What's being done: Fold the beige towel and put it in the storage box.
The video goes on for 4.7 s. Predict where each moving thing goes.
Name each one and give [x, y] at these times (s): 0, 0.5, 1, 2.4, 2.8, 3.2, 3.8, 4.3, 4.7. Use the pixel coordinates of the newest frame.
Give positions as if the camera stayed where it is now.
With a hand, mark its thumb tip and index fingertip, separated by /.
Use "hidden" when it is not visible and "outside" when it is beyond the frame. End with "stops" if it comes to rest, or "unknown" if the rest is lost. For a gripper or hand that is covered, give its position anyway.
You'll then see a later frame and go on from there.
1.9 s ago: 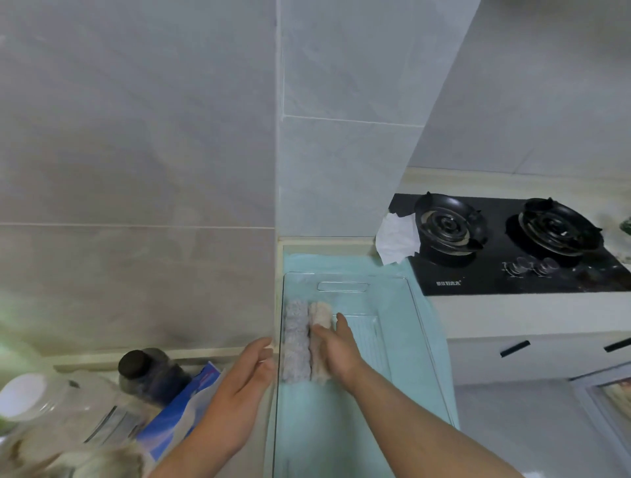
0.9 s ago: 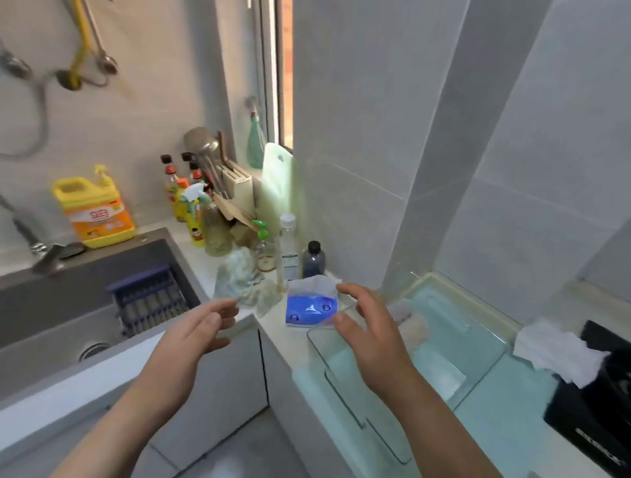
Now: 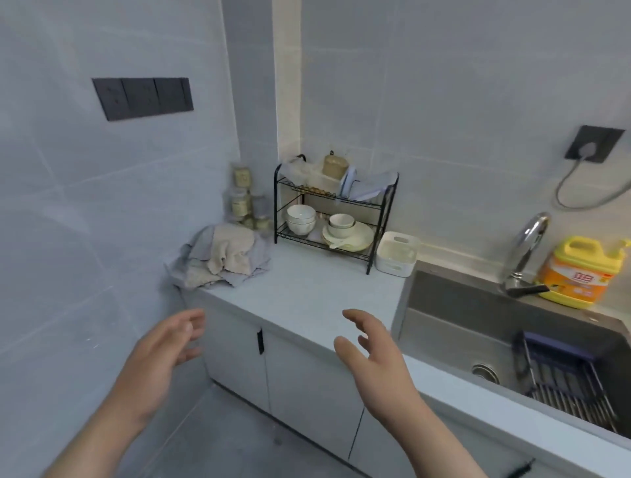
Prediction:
beige towel: [231, 249] [231, 249] [231, 249] [220, 239] [237, 264] [282, 251] [294, 294] [316, 308] [306, 294]
left hand: [193, 322]/[206, 314] [183, 265]/[193, 264] [203, 217]/[208, 216] [207, 203]/[214, 202] [222, 211]/[226, 213] [263, 213]/[267, 215] [265, 288]/[261, 290] [296, 264]/[295, 263] [292, 264]/[288, 260]
right hand: [340, 334]/[341, 306] [283, 253]/[283, 243] [259, 223]/[262, 219] [251, 239]/[248, 240] [286, 257]/[285, 264] unknown

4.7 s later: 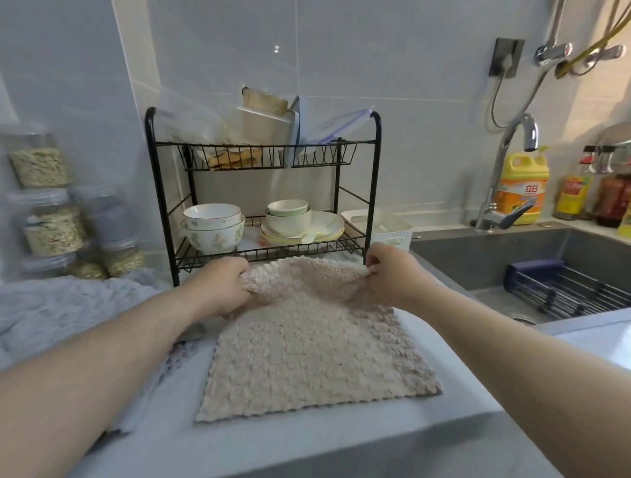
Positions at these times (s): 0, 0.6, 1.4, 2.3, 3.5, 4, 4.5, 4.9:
beige towel: [315, 340] [323, 374] [365, 338] [311, 345] [308, 324] [305, 335] [308, 327] [303, 324]
left hand: [261, 295]/[248, 290] [249, 390]/[217, 398] [296, 350]/[288, 308] [291, 350]/[289, 313] [275, 327]/[280, 311] [289, 330]/[273, 319] [276, 344]/[276, 311] [275, 334]/[274, 304]
right hand: [379, 276]/[370, 269] [420, 363]/[418, 363] [431, 286]/[417, 278] [340, 320]/[343, 318] [335, 329]/[330, 312] [340, 314]/[332, 319] [345, 338]/[343, 294] [343, 335]/[335, 304]

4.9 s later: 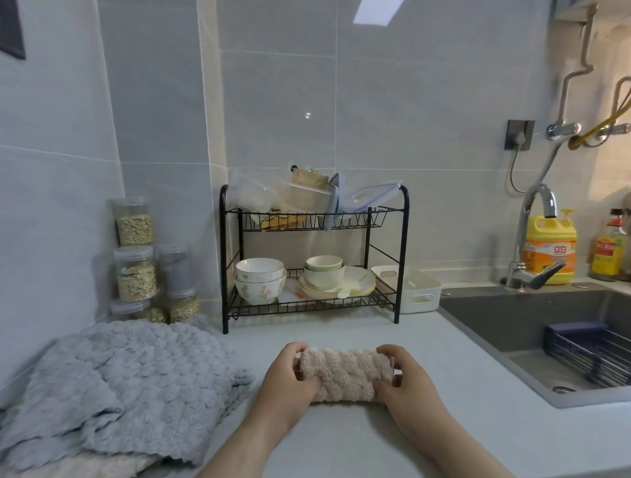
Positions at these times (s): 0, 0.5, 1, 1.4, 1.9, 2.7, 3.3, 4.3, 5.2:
beige towel: [345, 375] [355, 300] [537, 141] outside hidden hidden hidden outside outside
left hand: [319, 383]/[318, 354] [327, 304]/[330, 287] [482, 141]/[492, 133] outside unknown
right hand: [381, 389]/[373, 357] [390, 310]/[388, 295] [604, 138]/[603, 137] outside unknown

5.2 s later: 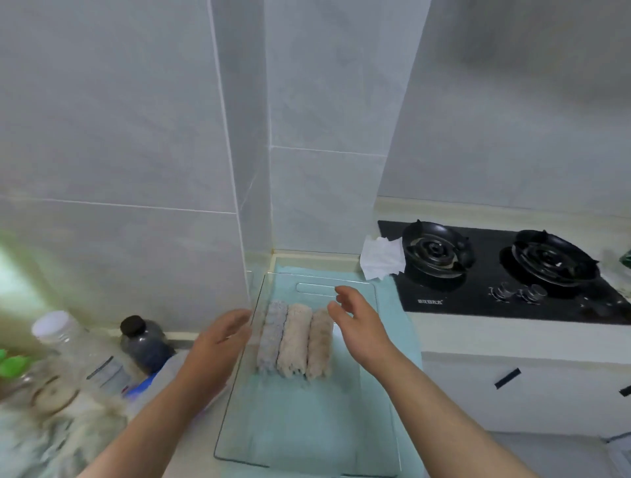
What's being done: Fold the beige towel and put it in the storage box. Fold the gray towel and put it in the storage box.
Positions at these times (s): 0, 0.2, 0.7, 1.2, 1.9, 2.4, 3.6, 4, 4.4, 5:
left hand: [249, 326]/[258, 314] [236, 356]/[244, 343] unknown
right hand: [332, 301]/[334, 284] [338, 324]/[330, 302] outside unknown

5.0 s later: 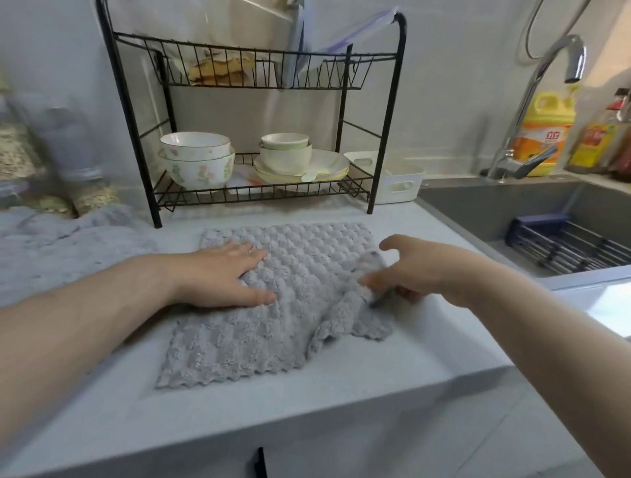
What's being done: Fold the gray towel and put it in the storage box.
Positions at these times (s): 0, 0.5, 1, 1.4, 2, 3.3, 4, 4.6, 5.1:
gray towel: [281, 296] [297, 298] [300, 306] [307, 282] [303, 269] [321, 310] [360, 290] [312, 313] [295, 311]
left hand: [277, 298]/[269, 248] [275, 297]/[269, 247] [203, 378]/[188, 376] [220, 237]/[218, 237] [228, 237]/[228, 246] [223, 270]/[229, 277] [372, 336]/[343, 271] [226, 304]/[237, 281] [199, 299]/[212, 304]
right hand: [359, 280]/[374, 259] [454, 288]/[422, 256] [441, 325]/[441, 339] [424, 227]/[407, 236] [370, 237]/[368, 242] [409, 250]/[416, 261] [439, 263]/[447, 266] [334, 244]/[331, 237] [311, 261]/[309, 256]

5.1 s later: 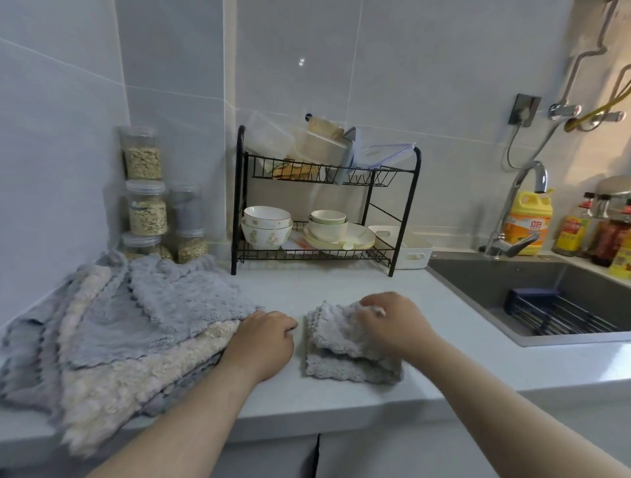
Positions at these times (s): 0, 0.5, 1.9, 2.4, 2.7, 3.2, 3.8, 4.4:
gray towel: [345, 343] [353, 345] [373, 325] [364, 326] [369, 311] [364, 314] [362, 313] outside
left hand: [282, 328]/[286, 333] [337, 307]/[351, 293] [342, 304]/[347, 308] [347, 333]/[348, 295] [345, 310]/[339, 288] [346, 298]/[342, 277] [346, 313]/[338, 295] [575, 183]/[569, 169]
right hand: [363, 307]/[359, 303] [392, 320]/[389, 310] [407, 336]/[392, 316] [384, 342]/[390, 300] [389, 330]/[393, 313] [391, 318]/[387, 303] [396, 336]/[382, 309] outside

